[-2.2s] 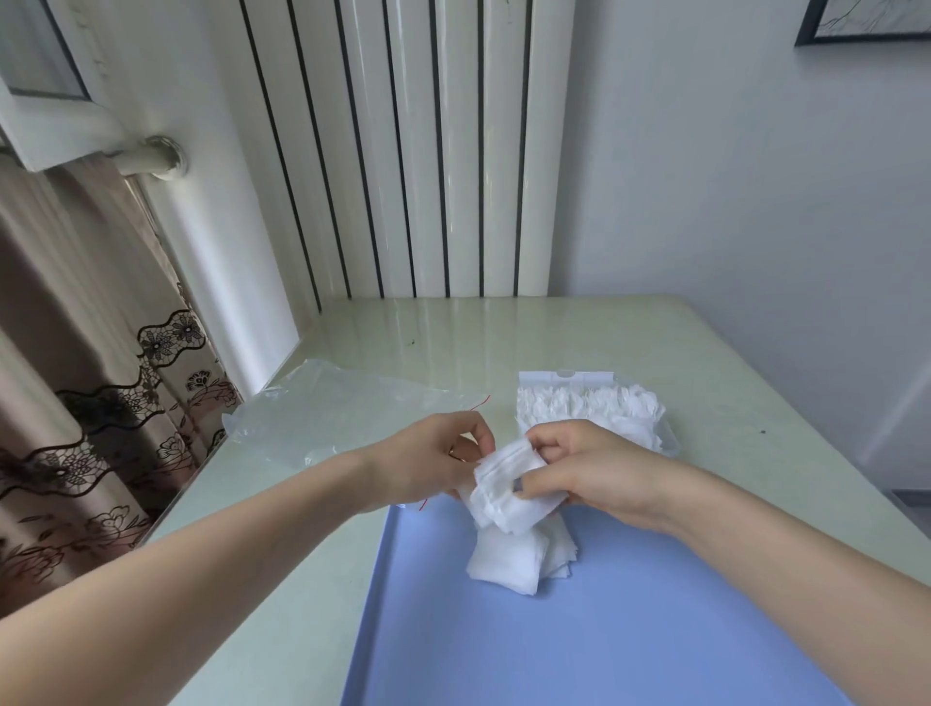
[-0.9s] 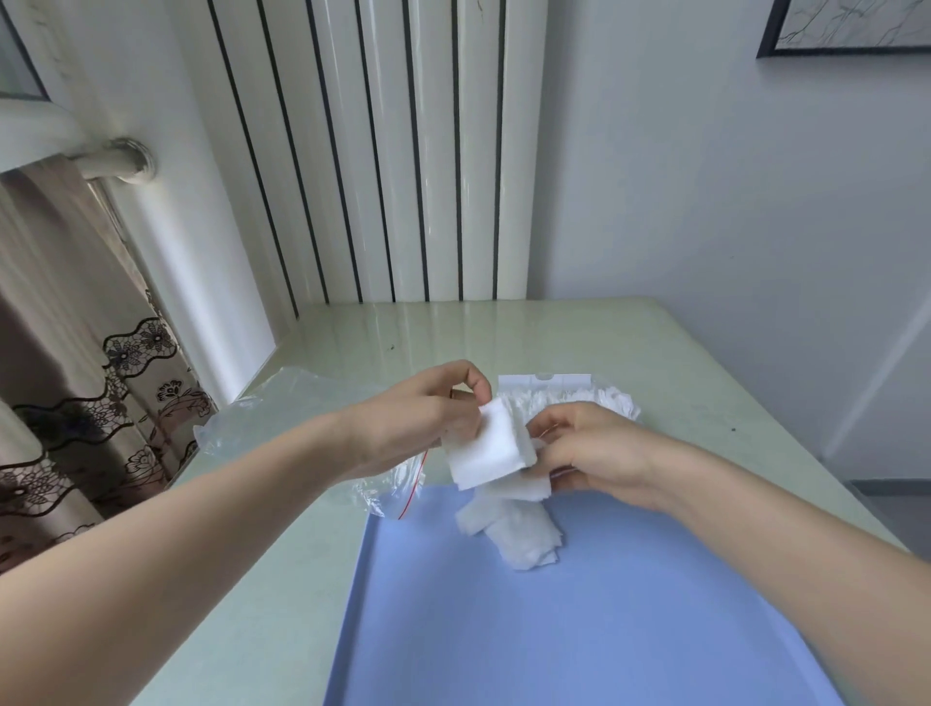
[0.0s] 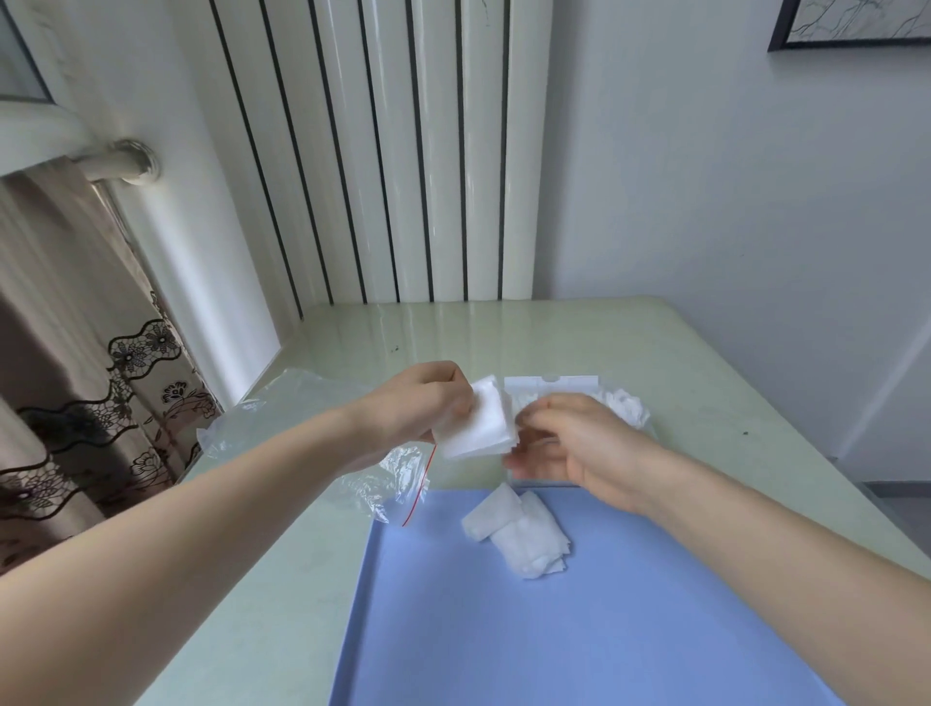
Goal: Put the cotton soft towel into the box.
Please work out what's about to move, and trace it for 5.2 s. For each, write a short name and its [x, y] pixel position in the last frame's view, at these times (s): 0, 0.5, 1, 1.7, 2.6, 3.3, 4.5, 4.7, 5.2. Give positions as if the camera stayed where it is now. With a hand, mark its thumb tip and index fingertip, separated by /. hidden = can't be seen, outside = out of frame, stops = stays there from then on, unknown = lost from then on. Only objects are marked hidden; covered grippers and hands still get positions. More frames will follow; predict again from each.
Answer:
stack of white cotton pads: [476, 421] [458, 427] [475, 420] [608, 380] [642, 405] [594, 420] hidden hidden hidden
white cotton pad: [490, 512] [483, 523] [515, 435] [624, 382] [651, 400] hidden hidden hidden hidden
small pile of white cotton pads: [532, 539] [532, 539] [532, 539] [532, 539] [532, 539] [532, 539] [532, 539] [543, 546] [559, 519]
left hand: [466, 407]/[461, 406] [440, 417]/[457, 423] [468, 398]/[488, 414] [611, 372]/[601, 368] [615, 441]/[620, 448] [608, 454]/[614, 450] [594, 460]/[578, 411] [540, 554]/[557, 506] [568, 530]/[544, 503]
right hand: [521, 433]/[507, 430] [503, 511]/[490, 501] [533, 448]/[522, 430] [632, 387]/[640, 369] [646, 397]/[652, 381] [613, 426]/[599, 391] [638, 429]/[628, 444] [634, 426]/[620, 413] [583, 508]/[578, 517]

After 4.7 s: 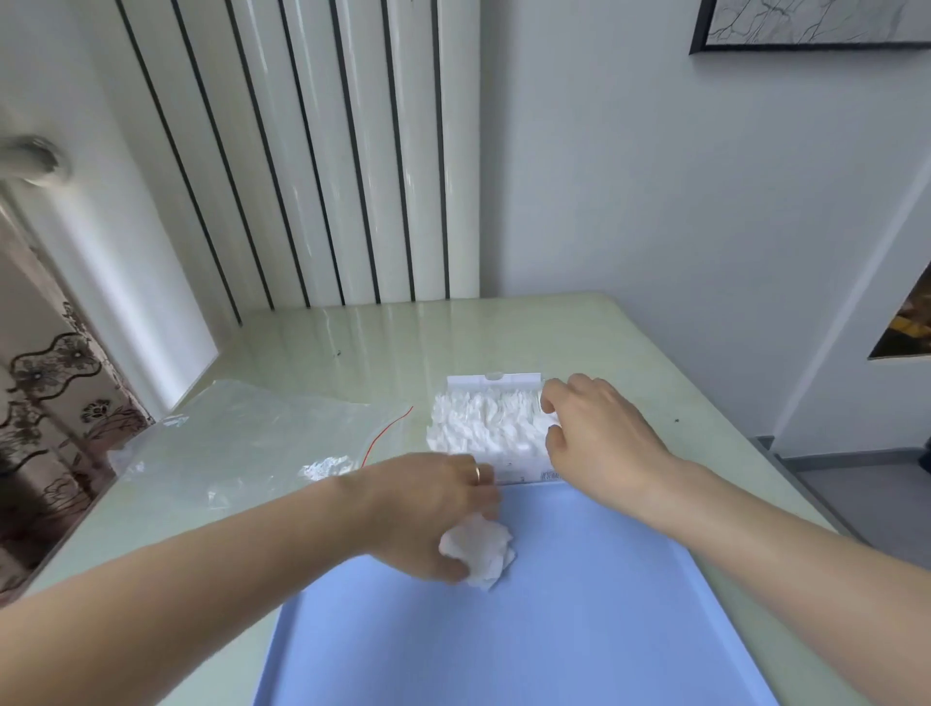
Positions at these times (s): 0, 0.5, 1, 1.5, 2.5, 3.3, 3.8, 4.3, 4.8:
small pile of white cotton pads: [479, 549] [494, 521] [580, 413] [595, 401] [568, 420] [566, 431] [561, 429] hidden hidden
left hand: [473, 558]/[491, 507] [500, 531]/[478, 505] [572, 442]/[548, 385] [565, 448]/[574, 438] [554, 449]/[557, 438] [556, 448]/[563, 436] [557, 448]/[559, 430] [557, 447]/[556, 427] [555, 437]/[558, 430]
right hand: [563, 422]/[550, 409] [514, 508]/[513, 517] [597, 401]/[592, 385] [604, 390]/[603, 372] [566, 407]/[551, 404] [567, 427]/[558, 424] [574, 421]/[569, 424] [582, 432]/[568, 438] [603, 459]/[583, 469]

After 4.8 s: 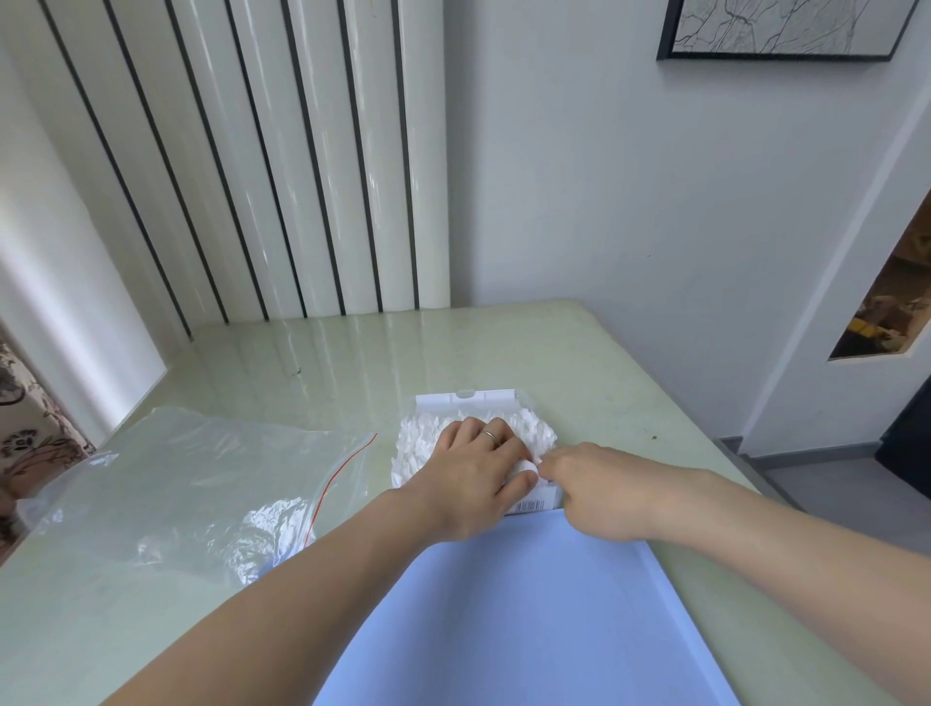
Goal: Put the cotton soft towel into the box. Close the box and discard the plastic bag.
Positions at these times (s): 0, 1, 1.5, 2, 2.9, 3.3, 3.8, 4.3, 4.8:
left hand: [531, 465]/[534, 456] [399, 366]/[412, 395] [399, 424]/[394, 431] [407, 472]/[398, 442] [396, 453]/[391, 415] [401, 454]/[390, 415] [399, 448]/[427, 390] [397, 481]/[409, 420] [428, 483]/[408, 454]
right hand: [582, 490]/[561, 498] [562, 380]/[534, 391] [562, 403]/[549, 429] [546, 427]/[544, 460] [596, 422]/[580, 434] [557, 439]/[570, 464] [575, 440]/[566, 452] [579, 433]/[553, 438] [563, 455]/[549, 458]

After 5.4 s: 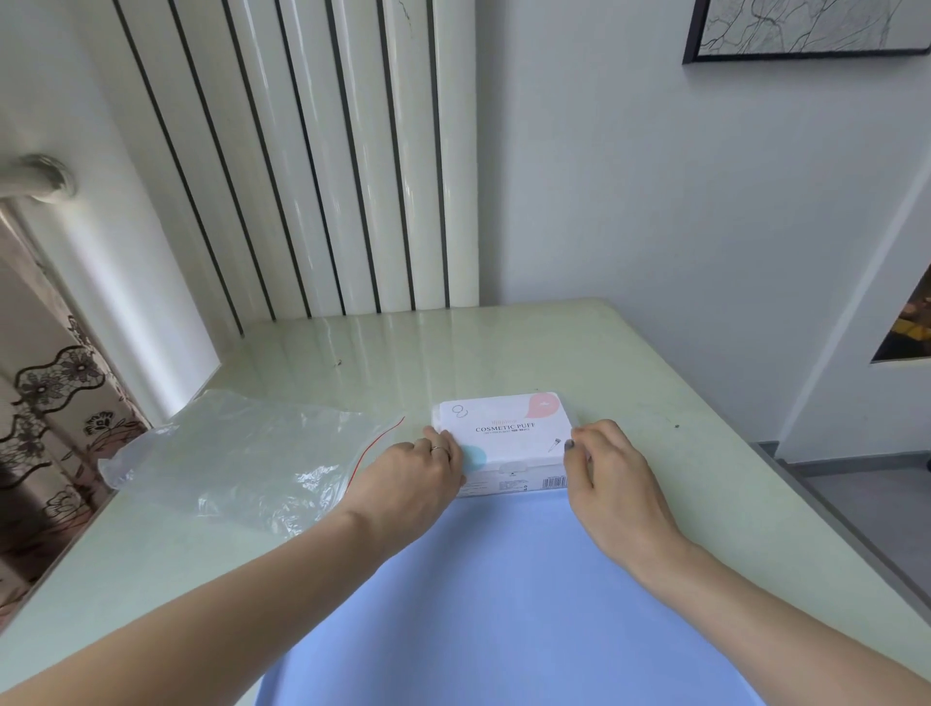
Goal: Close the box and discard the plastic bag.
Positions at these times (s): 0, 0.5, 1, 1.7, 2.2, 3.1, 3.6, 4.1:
clear plastic zip bag: [247, 460] [247, 460] [247, 460] [234, 465] [406, 425] outside outside outside
left hand: [423, 490]/[411, 453] [486, 477]/[482, 430] [500, 464]/[488, 422] [366, 476]/[322, 453] [432, 330]/[417, 357] outside outside outside
right hand: [577, 445]/[572, 458] [574, 447]/[565, 443] [567, 442]/[564, 432] [440, 410]/[437, 370] [532, 267]/[485, 290] outside outside outside

